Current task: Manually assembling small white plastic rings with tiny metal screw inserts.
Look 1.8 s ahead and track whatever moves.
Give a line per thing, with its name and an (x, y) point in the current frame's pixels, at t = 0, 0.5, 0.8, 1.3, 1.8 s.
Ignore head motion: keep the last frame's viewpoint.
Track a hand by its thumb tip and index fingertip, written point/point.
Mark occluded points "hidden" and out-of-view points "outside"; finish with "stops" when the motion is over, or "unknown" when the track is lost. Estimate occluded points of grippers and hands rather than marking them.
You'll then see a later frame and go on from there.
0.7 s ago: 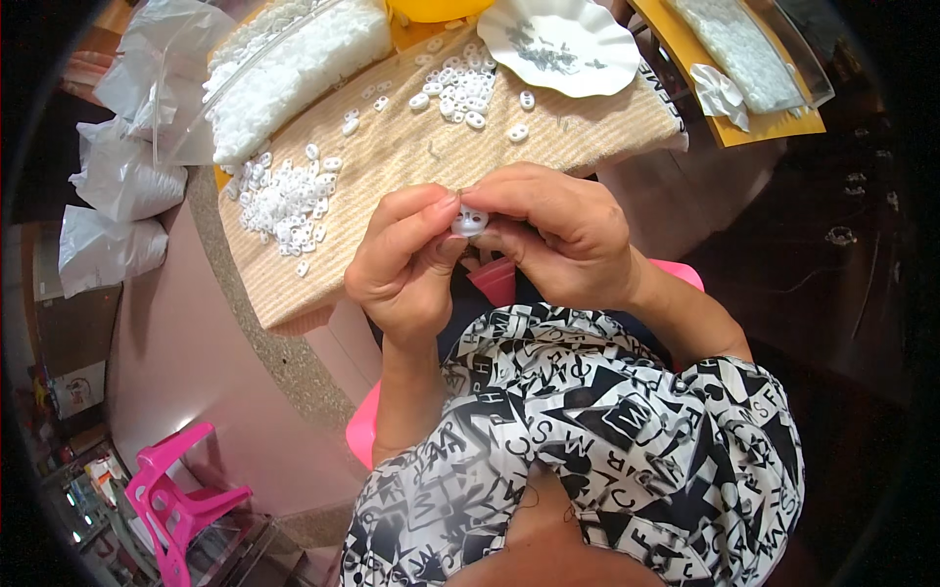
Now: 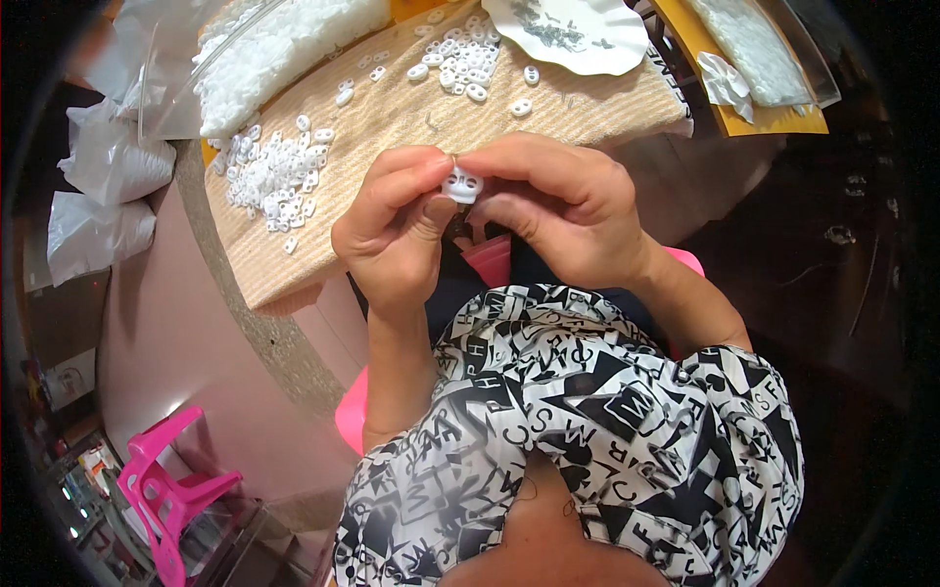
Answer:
small white plastic ring assembly: (461, 185) (472, 184) (470, 187) (471, 179) (481, 140)
left hand: (456, 205)/(443, 169) (457, 200)/(447, 164) (460, 203)/(450, 174) (475, 208)/(454, 163) (458, 188)/(436, 145)
right hand: (488, 204)/(472, 173) (496, 180)/(475, 162) (495, 185)/(472, 169) (493, 182)/(469, 160) (504, 144)/(486, 124)

